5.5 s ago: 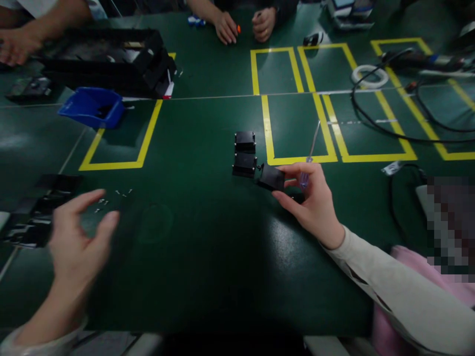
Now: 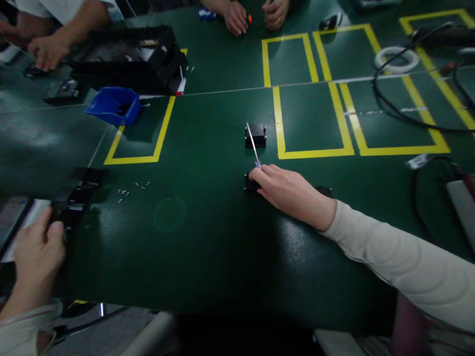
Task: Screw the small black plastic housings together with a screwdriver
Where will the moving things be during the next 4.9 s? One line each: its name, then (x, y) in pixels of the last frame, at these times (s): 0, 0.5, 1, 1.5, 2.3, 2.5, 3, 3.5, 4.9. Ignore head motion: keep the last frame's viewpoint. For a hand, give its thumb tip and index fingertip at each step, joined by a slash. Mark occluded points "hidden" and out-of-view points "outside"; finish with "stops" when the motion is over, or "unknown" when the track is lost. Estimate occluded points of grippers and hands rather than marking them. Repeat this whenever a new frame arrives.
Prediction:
purple-handled screwdriver: (257, 160) (263, 174) (303, 162) (325, 182) (298, 189) (297, 190) (293, 190) (289, 174) (293, 174)
small black plastic housing: (254, 184) (257, 197) (260, 199) (260, 199) (260, 198) (261, 198) (260, 197) (262, 186) (263, 185)
right hand: (263, 184)/(252, 179) (265, 201)/(254, 193) (291, 179)/(282, 174) (312, 174)/(305, 183) (281, 189)/(286, 194) (279, 190)/(285, 195) (276, 192)/(280, 192) (276, 173)/(286, 178) (285, 172)/(288, 176)

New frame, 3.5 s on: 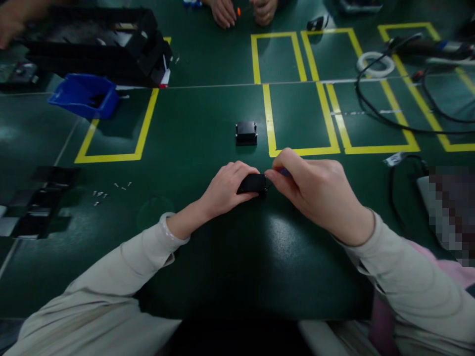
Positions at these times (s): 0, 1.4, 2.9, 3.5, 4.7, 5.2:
right hand: (268, 171)/(278, 176) (277, 170)/(279, 174) (279, 171)/(276, 170) (276, 173)/(277, 175) stops

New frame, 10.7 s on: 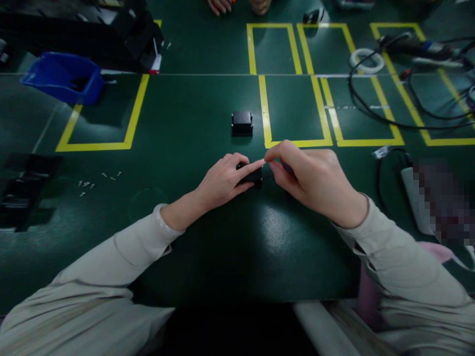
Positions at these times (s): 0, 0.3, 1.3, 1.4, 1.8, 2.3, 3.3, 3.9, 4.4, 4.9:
small black plastic housing: (250, 173) (250, 173) (250, 173) (250, 173) (250, 173) (250, 173) (237, 167) (238, 166) (241, 165) (241, 164)
left hand: (250, 182)/(262, 162) (250, 182)/(262, 162) (251, 182)/(263, 161) (250, 182)/(262, 161) (251, 182)/(263, 161) (251, 182)/(263, 161) (233, 173)/(248, 156) (240, 173)/(250, 157) (245, 172)/(251, 158) (246, 172)/(250, 158)
right hand: (273, 163)/(271, 164) (269, 165)/(272, 166) (272, 163)/(274, 164) (269, 163)/(275, 166) (272, 163)/(274, 165) (276, 162)/(269, 159) (273, 158)/(269, 153) (275, 148)/(276, 150) (284, 150)/(289, 155) (289, 147)/(291, 155)

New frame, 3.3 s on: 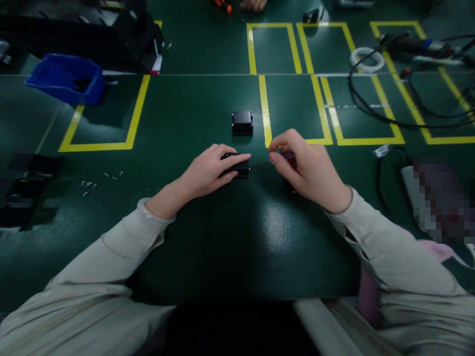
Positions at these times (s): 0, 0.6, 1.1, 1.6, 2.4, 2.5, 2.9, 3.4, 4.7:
purple-handled screwdriver: (276, 160) (277, 155) (285, 159) stops
left hand: (234, 172)/(248, 155) (240, 172)/(250, 156) (245, 171)/(252, 157) stops
right hand: (273, 157)/(270, 152) (276, 147)/(276, 149) (285, 149)/(289, 154) (289, 146)/(291, 154) (289, 143)/(290, 155) (288, 144)/(290, 154) (287, 145)/(291, 153) (289, 145)/(290, 149) (286, 145)/(291, 154)

